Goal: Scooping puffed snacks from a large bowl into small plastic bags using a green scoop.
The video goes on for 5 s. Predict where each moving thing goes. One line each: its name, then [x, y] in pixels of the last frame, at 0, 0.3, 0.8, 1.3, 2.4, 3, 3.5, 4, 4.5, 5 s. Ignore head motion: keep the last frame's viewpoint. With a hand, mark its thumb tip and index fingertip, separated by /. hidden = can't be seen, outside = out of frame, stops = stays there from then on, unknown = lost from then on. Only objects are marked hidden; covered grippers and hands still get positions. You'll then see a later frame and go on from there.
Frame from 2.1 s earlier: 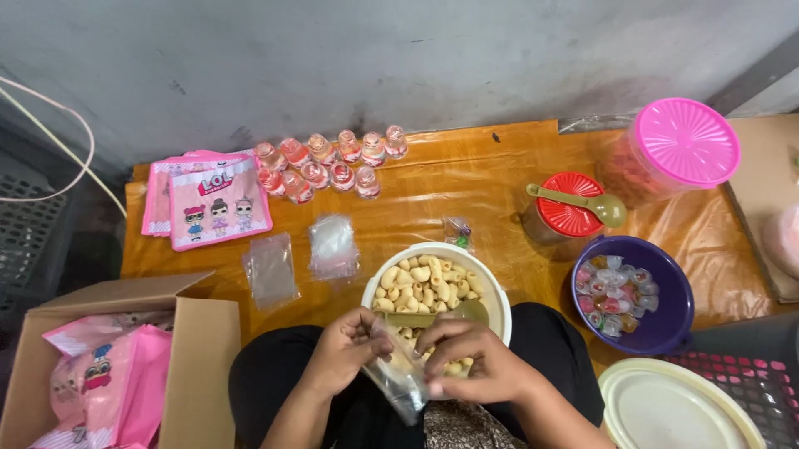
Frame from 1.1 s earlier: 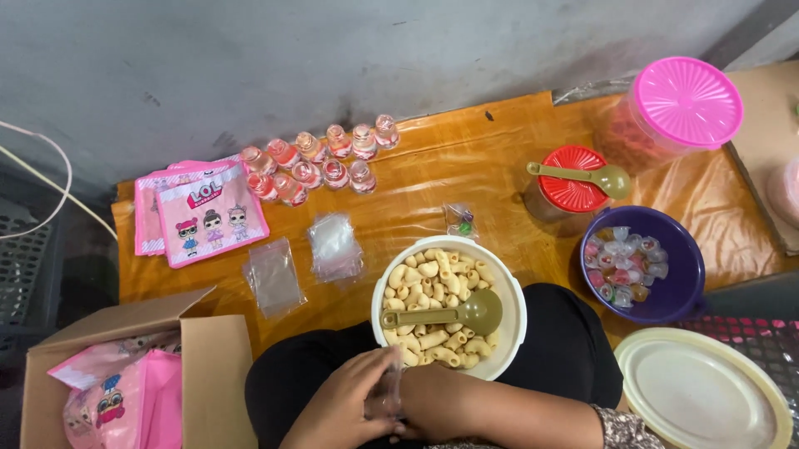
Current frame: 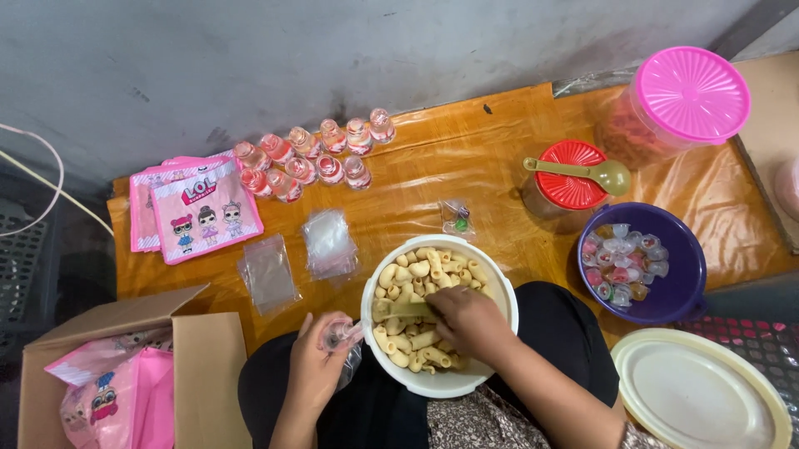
small clear plastic bag: [343, 348] [351, 351] [391, 355] [363, 360] [351, 368] [362, 351] [381, 351] [362, 362] [344, 359] [344, 351]
olive green plastic scoop: [431, 309] [491, 265] [468, 254] [453, 286] [436, 297] [467, 284] [489, 279] [463, 300] [449, 301] [446, 324]
left hand: [352, 339]/[348, 322] [377, 352]/[338, 294] [413, 357]/[387, 319] [390, 358]/[359, 307] [367, 355]/[358, 335] [383, 364]/[352, 316] [398, 364]/[371, 313] [376, 363]/[361, 326] [358, 351]/[337, 330] [362, 353]/[331, 319]
right hand: [439, 320]/[427, 299] [491, 274]/[491, 266] [470, 254]/[467, 260] [455, 281]/[454, 276] [436, 298]/[430, 301] [469, 285]/[464, 277] [498, 274]/[497, 268] [455, 305]/[450, 295] [452, 293]/[451, 289] [444, 315]/[444, 318]

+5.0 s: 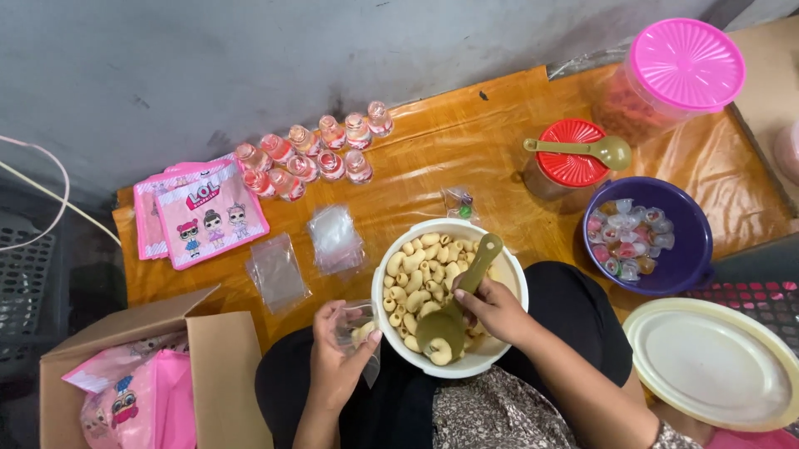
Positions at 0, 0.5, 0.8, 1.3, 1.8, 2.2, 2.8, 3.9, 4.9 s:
small clear plastic bag: [360, 334] [382, 321] [365, 324] [352, 329] [414, 304] [404, 296] [371, 321] [419, 315] [385, 313]
olive green plastic scoop: [458, 303] [454, 300] [471, 259] [451, 277] [528, 271] [534, 260] [475, 277] [507, 307] [476, 272]
left hand: [378, 335]/[345, 304] [407, 334]/[364, 291] [385, 330]/[360, 289] [358, 327]/[340, 310] [440, 324]/[407, 270] [418, 303]/[404, 274] [380, 331]/[358, 291] [445, 324]/[413, 278] [406, 320]/[382, 278]
right hand: [456, 294]/[456, 297] [450, 304]/[439, 302] [465, 260]/[463, 257] [458, 268]/[455, 264] [537, 276]/[544, 265] [527, 263]/[523, 252] [473, 270]/[470, 267] [512, 316]/[504, 305] [480, 266]/[471, 264]

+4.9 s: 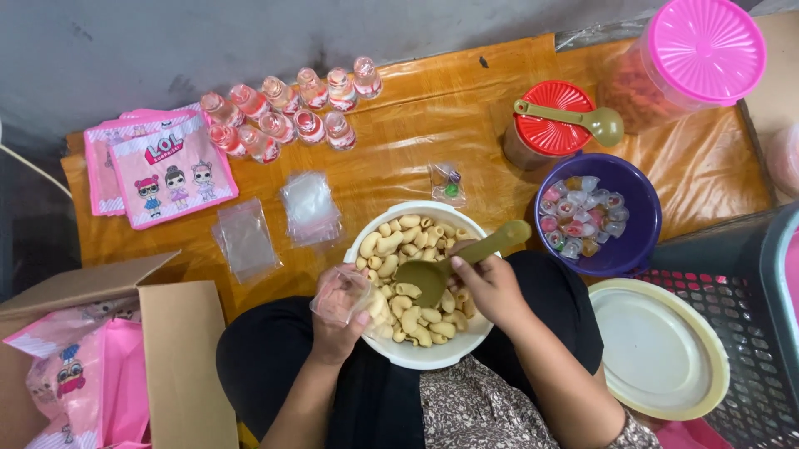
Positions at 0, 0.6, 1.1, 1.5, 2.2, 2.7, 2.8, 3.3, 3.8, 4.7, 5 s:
small clear plastic bag: [351, 303] [376, 310] [359, 302] [364, 305] [330, 331] [383, 306] [382, 309] [353, 311] [341, 319] [384, 313] [355, 316]
olive green plastic scoop: [453, 264] [466, 333] [467, 302] [469, 308] [434, 278] [497, 286] [468, 328] [453, 318] [443, 319] [469, 336] [487, 302]
left hand: [372, 314]/[351, 265] [406, 324]/[377, 273] [377, 306]/[357, 269] [383, 313]/[362, 272] [340, 344]/[324, 293] [408, 327]/[376, 274] [414, 324]/[385, 275] [373, 327]/[345, 279] [365, 333]/[338, 289] [416, 336]/[380, 281] [380, 335]/[355, 286]
right hand: [457, 259]/[448, 255] [459, 341]/[450, 327] [463, 298]/[457, 294] [472, 304]/[464, 297] [438, 272]/[434, 267] [500, 288]/[497, 274] [467, 331]/[454, 322] [446, 322]/[440, 317] [440, 318]/[440, 328] [466, 352]/[459, 335] [477, 309]/[468, 297]

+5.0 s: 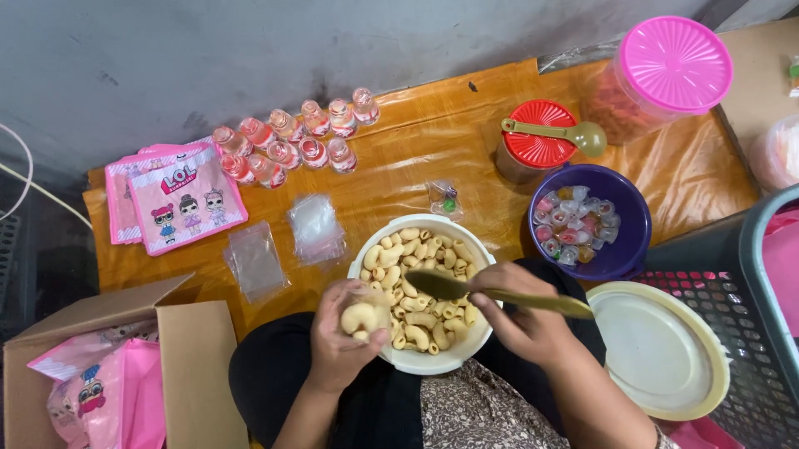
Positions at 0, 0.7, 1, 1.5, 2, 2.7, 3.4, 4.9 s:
small clear plastic bag: [363, 316] [355, 312] [364, 312] [386, 304] [361, 309] [369, 313] [381, 303] [394, 311]
olive green plastic scoop: [484, 293] [444, 315] [469, 285] [473, 309] [435, 314] [482, 273] [499, 289] [477, 306]
left hand: [387, 332]/[362, 288] [377, 326]/[344, 286] [391, 322]/[352, 280] [417, 325]/[380, 276] [386, 325]/[357, 286] [395, 324]/[364, 288] [397, 323]/[374, 274] [418, 331]/[388, 279]
right hand: [475, 299]/[466, 290] [442, 312]/[437, 313] [476, 275]/[471, 273] [469, 320]/[459, 305] [435, 320]/[428, 316] [485, 261]/[481, 262] [491, 296]/[484, 284] [472, 311]/[461, 308]

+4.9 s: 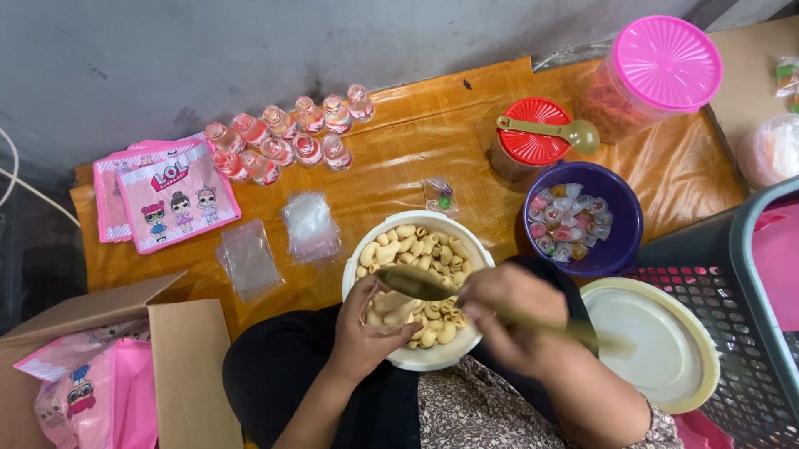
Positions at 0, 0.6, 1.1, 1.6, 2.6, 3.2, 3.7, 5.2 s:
small clear plastic bag: [392, 309] [361, 314] [362, 311] [356, 308] [383, 308] [356, 314] [374, 303] [392, 303]
olive green plastic scoop: [477, 303] [448, 312] [448, 309] [432, 302] [478, 294] [442, 283] [481, 268] [450, 332]
left hand: [416, 329]/[385, 277] [376, 313]/[376, 299] [394, 337]/[353, 272] [379, 322]/[349, 271] [407, 330]/[381, 280] [354, 312]/[351, 278] [401, 328]/[371, 273] [408, 349]/[384, 289]
right hand: [472, 308]/[461, 305] [445, 316]/[440, 315] [443, 316]/[437, 313] [422, 302]/[423, 311] [476, 307]/[468, 296] [438, 275]/[437, 284] [487, 270]/[481, 270] [409, 318]/[390, 289]

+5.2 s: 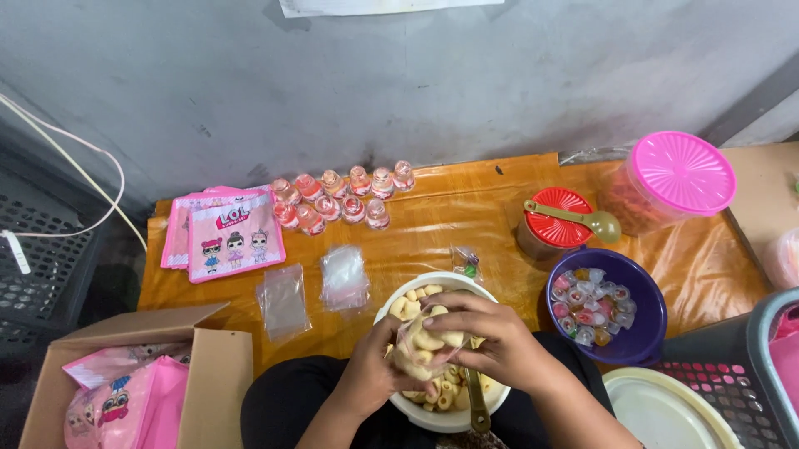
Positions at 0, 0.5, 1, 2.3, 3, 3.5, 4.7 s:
small clear plastic bag: [424, 343] [407, 327] [404, 328] [420, 353] [421, 371] [427, 389] [425, 393]
left hand: [434, 390]/[415, 333] [426, 360]/[417, 312] [430, 367]/[427, 316] [427, 349]/[426, 329] [430, 364]/[432, 355] [435, 383]/[433, 369] [427, 378]/[431, 376]
right hand: [441, 356]/[427, 327] [416, 336]/[402, 319] [415, 338]/[396, 314] [440, 362]/[444, 338] [439, 372]/[448, 351] [450, 382]/[457, 382] [441, 372]/[441, 368]

